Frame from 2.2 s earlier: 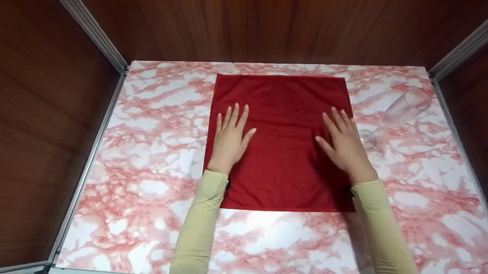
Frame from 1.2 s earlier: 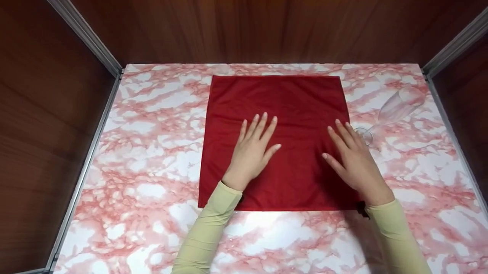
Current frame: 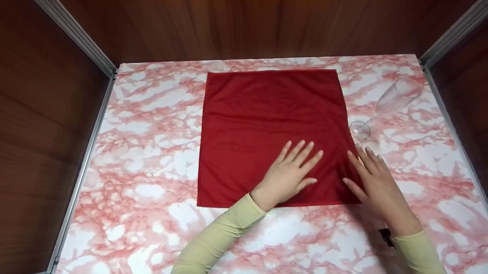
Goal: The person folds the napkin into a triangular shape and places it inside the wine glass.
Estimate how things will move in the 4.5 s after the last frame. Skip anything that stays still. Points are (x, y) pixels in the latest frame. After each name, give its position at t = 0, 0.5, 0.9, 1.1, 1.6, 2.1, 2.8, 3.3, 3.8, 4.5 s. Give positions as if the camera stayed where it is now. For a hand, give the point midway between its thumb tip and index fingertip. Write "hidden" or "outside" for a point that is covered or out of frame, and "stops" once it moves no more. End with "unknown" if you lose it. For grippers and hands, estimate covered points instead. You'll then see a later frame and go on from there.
left hand: (321, 163) (338, 180) (344, 186) (346, 189) (347, 196) unknown
right hand: (349, 164) (354, 177) (356, 185) (355, 188) (354, 193) (352, 195) (347, 196) (349, 194) (351, 193) (353, 194)

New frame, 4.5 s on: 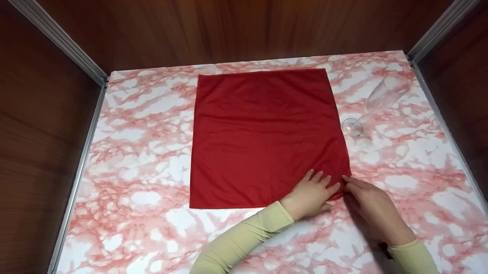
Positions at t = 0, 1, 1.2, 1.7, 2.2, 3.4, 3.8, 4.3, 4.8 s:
red cloth napkin: (267, 137) (267, 137) (267, 137) (267, 138) (265, 137) (261, 134) (258, 139) stops
left hand: (339, 194) (337, 183) (333, 179) (330, 177) (328, 172) (285, 139) (275, 142) (268, 138) (264, 132)
right hand: (349, 190) (348, 181) (348, 178) (349, 173) (344, 161) (329, 145) (321, 154) (312, 145) (295, 132)

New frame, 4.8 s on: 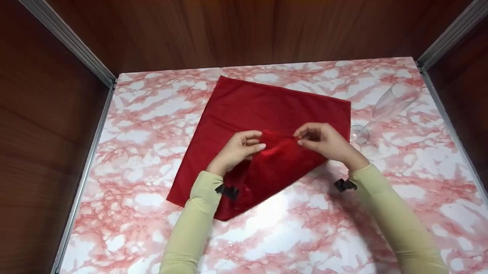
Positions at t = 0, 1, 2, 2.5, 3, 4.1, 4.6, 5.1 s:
red cloth napkin: (261, 143) (257, 141) (254, 140) (252, 140) (250, 137) (245, 133) stops
left hand: (268, 138) (253, 122) (248, 122) (245, 119) (240, 117) (226, 93) (226, 88) (223, 87)
right hand: (300, 139) (315, 130) (312, 144) (281, 125) (275, 111) (264, 90) (260, 86) (259, 86)

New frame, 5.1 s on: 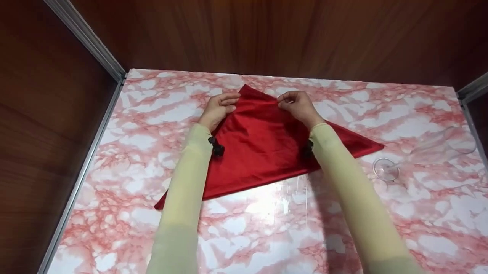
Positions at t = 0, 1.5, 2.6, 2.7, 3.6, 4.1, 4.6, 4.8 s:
red cloth napkin: (259, 148) (269, 172) (268, 165) stops
left hand: (242, 99) (250, 126) (248, 113) (248, 114) (248, 117) (255, 108) stops
right hand: (281, 102) (305, 131) (296, 119) stops

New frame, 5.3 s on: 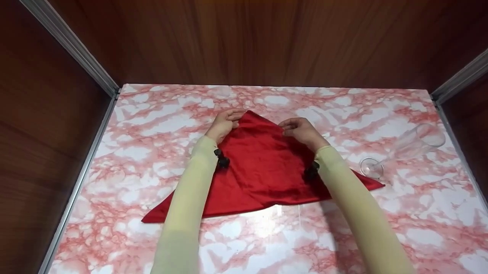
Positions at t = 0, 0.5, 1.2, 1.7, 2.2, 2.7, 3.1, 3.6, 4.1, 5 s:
left hand: (245, 115) (243, 115) (239, 117) (236, 119) (232, 140) (225, 168) (227, 194) (234, 216) unknown
right hand: (285, 128) (287, 127) (290, 128) (296, 130) (303, 133) (308, 148) (310, 172) (308, 192) (307, 190) (305, 204)

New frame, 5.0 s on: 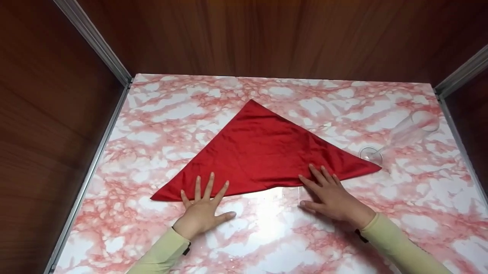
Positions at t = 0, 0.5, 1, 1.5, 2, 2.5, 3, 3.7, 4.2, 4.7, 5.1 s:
left hand: (236, 195) (246, 155) (266, 130) (265, 142) (255, 186) (231, 191) unknown
right hand: (304, 187) (285, 188) (239, 198) (245, 198) (264, 195) (292, 190) (329, 185) (344, 186) (344, 186) (331, 186) (280, 193)

